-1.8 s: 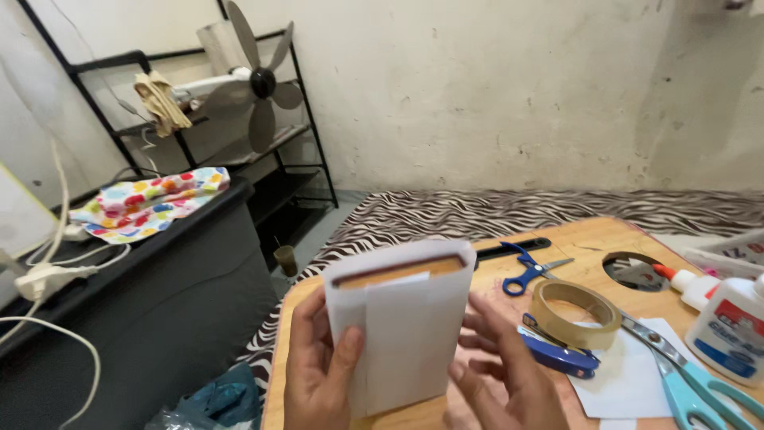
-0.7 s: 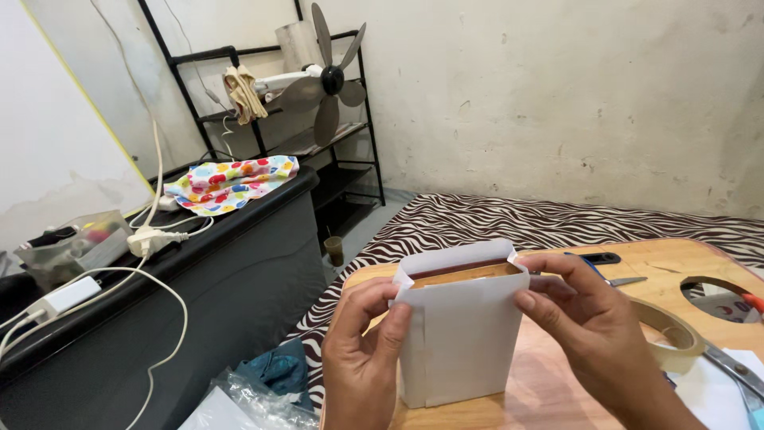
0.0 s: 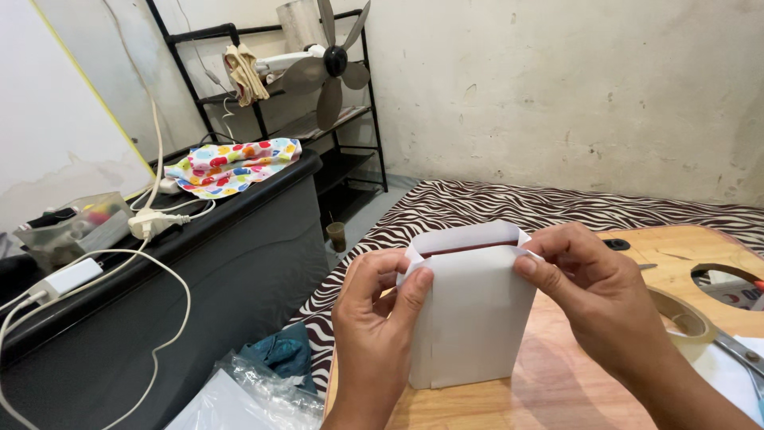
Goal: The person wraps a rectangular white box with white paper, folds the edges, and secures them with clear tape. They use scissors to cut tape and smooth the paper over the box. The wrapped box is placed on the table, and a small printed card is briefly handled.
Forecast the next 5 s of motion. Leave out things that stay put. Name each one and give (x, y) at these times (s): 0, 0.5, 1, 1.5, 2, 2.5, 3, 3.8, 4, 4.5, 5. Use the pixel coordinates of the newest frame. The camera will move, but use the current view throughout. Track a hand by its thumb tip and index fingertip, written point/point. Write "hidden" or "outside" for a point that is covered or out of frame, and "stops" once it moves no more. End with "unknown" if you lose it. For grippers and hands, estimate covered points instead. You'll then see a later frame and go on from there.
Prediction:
box wrapped in white paper: (468, 308) (473, 312) (474, 314) (476, 314) (472, 310) (465, 298) (480, 325) (496, 361) (494, 366) (506, 368) (506, 369)
left hand: (426, 272)/(417, 268) (429, 270)/(422, 270) (447, 275)/(422, 273) (444, 261)/(422, 273) (440, 258)/(439, 235) (430, 212)/(437, 218) (440, 234)/(446, 236) (458, 310)/(452, 298) (456, 314)/(451, 304) (469, 350)/(465, 326) (466, 347)/(463, 329)
right hand: (527, 266)/(522, 262) (537, 269)/(530, 264) (533, 265)/(529, 268) (526, 251)/(536, 230) (518, 245)/(513, 241) (493, 208)/(489, 212) (494, 227)/(483, 227) (562, 297)/(543, 289) (566, 310)/(541, 293) (581, 328)/(556, 310) (575, 335)/(543, 315)

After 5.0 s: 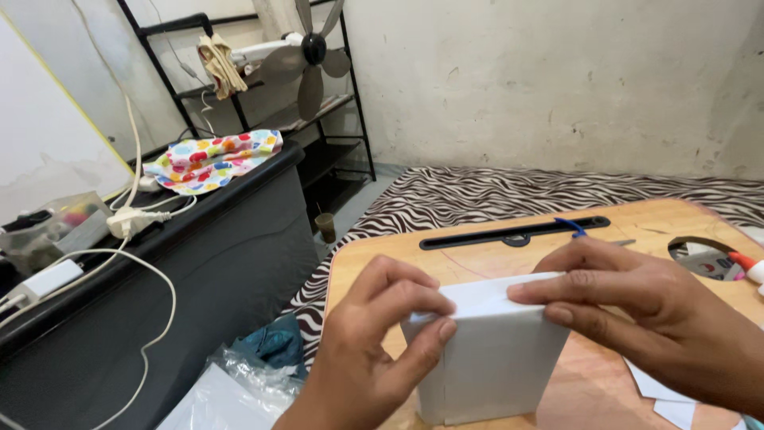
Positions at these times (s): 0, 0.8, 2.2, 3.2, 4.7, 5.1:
box wrapped in white paper: (489, 350) hidden (469, 346) (502, 333) stops
roll of clear tape: (648, 288) (648, 288) (648, 288) (637, 288) (638, 287) (656, 275)
left hand: (445, 330)/(442, 313) (469, 319)/(472, 295) (408, 368)/(401, 325) (368, 343)/(340, 310) (557, 248)/(564, 246) (566, 240)/(561, 232)
right hand: (555, 313)/(524, 294) (557, 333)/(548, 256) (543, 325)/(552, 290) (661, 314)/(638, 289) (639, 361)/(622, 339) (618, 353)/(598, 326)

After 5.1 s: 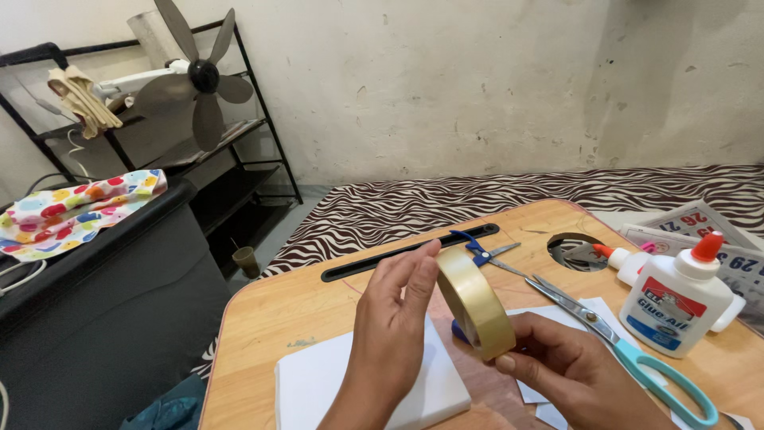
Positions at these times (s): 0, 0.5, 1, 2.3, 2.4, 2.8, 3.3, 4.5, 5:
roll of clear tape: (474, 302) (477, 297) (478, 307) (508, 365) (506, 367) (508, 351) (513, 359) (503, 386) (505, 386)
large teal-handled scissors: (623, 346) (623, 346) (623, 346) (606, 345) (607, 346) (604, 340) (653, 306) (649, 337) (649, 330)
left hand: (428, 262)/(436, 250) (479, 314)/(466, 274) (464, 295)/(459, 292) (502, 261)/(488, 261) (502, 259)/(488, 256) (493, 255)/(489, 252) (497, 259)/(483, 256) (498, 291)/(496, 286) (494, 291)/(497, 287)
right hand: (506, 361)/(490, 335) (502, 350)/(495, 332) (500, 361)/(496, 344) (614, 386)/(648, 382) (618, 385)/(648, 377) (623, 371)/(648, 362) (673, 372)/(685, 345) (700, 416)/(699, 359) (705, 411)/(697, 352)

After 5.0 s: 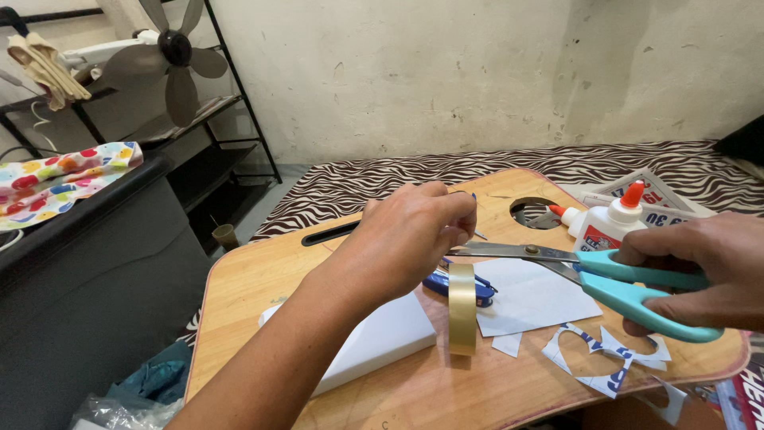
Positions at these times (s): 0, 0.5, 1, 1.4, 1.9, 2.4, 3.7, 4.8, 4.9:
roll of clear tape: (462, 308) (463, 311) (466, 312) (464, 314) (459, 308) (459, 308) (460, 298) (492, 308) (493, 308)
large teal-handled scissors: (587, 270) (590, 269) (593, 269) (604, 268) (625, 280) (595, 278) (633, 276) (487, 240) (492, 238)
left hand: (457, 235)/(460, 233) (464, 268)/(463, 235) (468, 259)/(461, 228) (466, 252)/(463, 215) (463, 243)/(455, 210) (471, 248)/(463, 214) (462, 255)/(463, 195) (474, 221)/(453, 151) (476, 221)/(452, 152)
right hand: (627, 332)/(627, 289) (636, 323)/(632, 292) (632, 317)/(624, 294) (665, 329)/(657, 287) (679, 346)/(676, 302) (638, 333)/(640, 300) (658, 317)/(663, 299) (477, 289)/(480, 276) (490, 282)/(496, 271)

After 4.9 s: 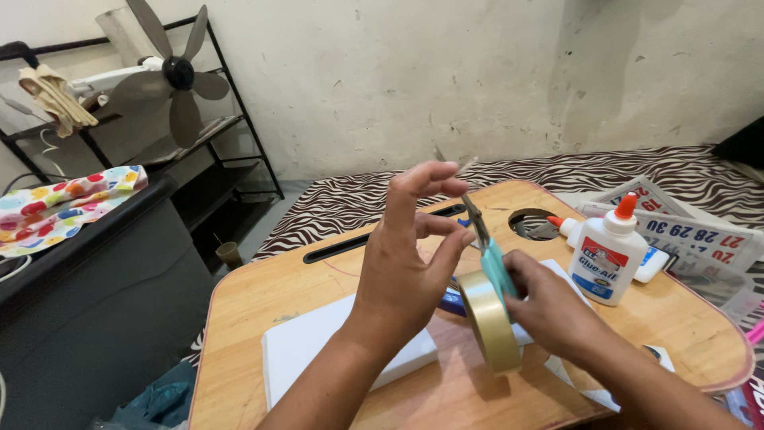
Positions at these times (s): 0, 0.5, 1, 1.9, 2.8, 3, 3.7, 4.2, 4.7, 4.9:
roll of clear tape: (488, 320) (465, 323) (465, 326) (464, 329) (469, 329) (470, 329) (473, 321) (478, 308) (473, 315) (467, 312)
large teal-handled scissors: (487, 248) (620, 282) (608, 287) (609, 275) (629, 284) (608, 285) (587, 280) (567, 297) (547, 302) (532, 313)
piece of clear tape: (467, 165) (465, 188) (492, 193) (509, 192) (501, 165) (503, 164) (467, 152) hidden hidden hidden
left hand: (469, 234)/(444, 167) (455, 249)/(448, 189) (450, 285)/(481, 193) (461, 280)/(501, 199) (460, 262)/(491, 175) (462, 261)/(493, 174) (459, 248)/(459, 164) (501, 318)/(463, 212) (508, 319)/(434, 208) (501, 316)/(419, 209)
right hand: (489, 291)/(495, 280) (649, 348)/(645, 308) (663, 356)/(646, 310) (672, 330)/(664, 297) (688, 353)/(671, 301) (658, 346)/(653, 304) (627, 327)/(635, 312) (589, 324)/(591, 310) (559, 322)/(570, 295) (495, 364)/(510, 336)

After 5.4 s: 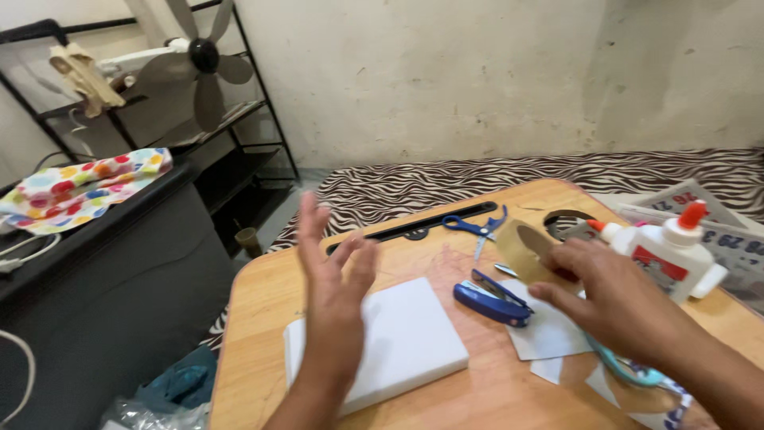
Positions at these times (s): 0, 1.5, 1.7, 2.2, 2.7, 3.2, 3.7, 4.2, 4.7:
box wrapped in white paper: (380, 344) (380, 344) (380, 344) (382, 335) (372, 280) (397, 300) (401, 307) (404, 312) (407, 312)
roll of clear tape: (534, 256) (523, 272) stops
piece of clear tape: hidden (190, 270) (155, 307) (208, 341) (230, 252) (252, 200) (277, 193) (300, 196) (312, 193)
piece of clear tape: hidden (247, 311) (219, 342) (248, 313) (281, 282) (317, 247) (342, 235) (329, 213) (343, 214)
piece of clear tape: hidden (330, 317) (307, 245) (315, 272) (430, 191) (503, 140) (462, 146) (449, 153) (434, 167)
left hand: (371, 239)/(309, 189) (250, 352)/(202, 274) (236, 360)/(166, 319) (286, 380)/(213, 348) (351, 311)/(233, 261) (358, 306)/(251, 198) (354, 279)/(281, 201) (340, 261)/(304, 202) (347, 240)/(319, 201)
right hand: (534, 291)/(561, 281) (338, 312)/(341, 321) (328, 346)/(321, 245) (359, 401)/(323, 270) (365, 320)/(437, 199) (471, 249)/(511, 154) (458, 243)/(473, 155) (455, 260)/(462, 162) (449, 267)/(447, 170)

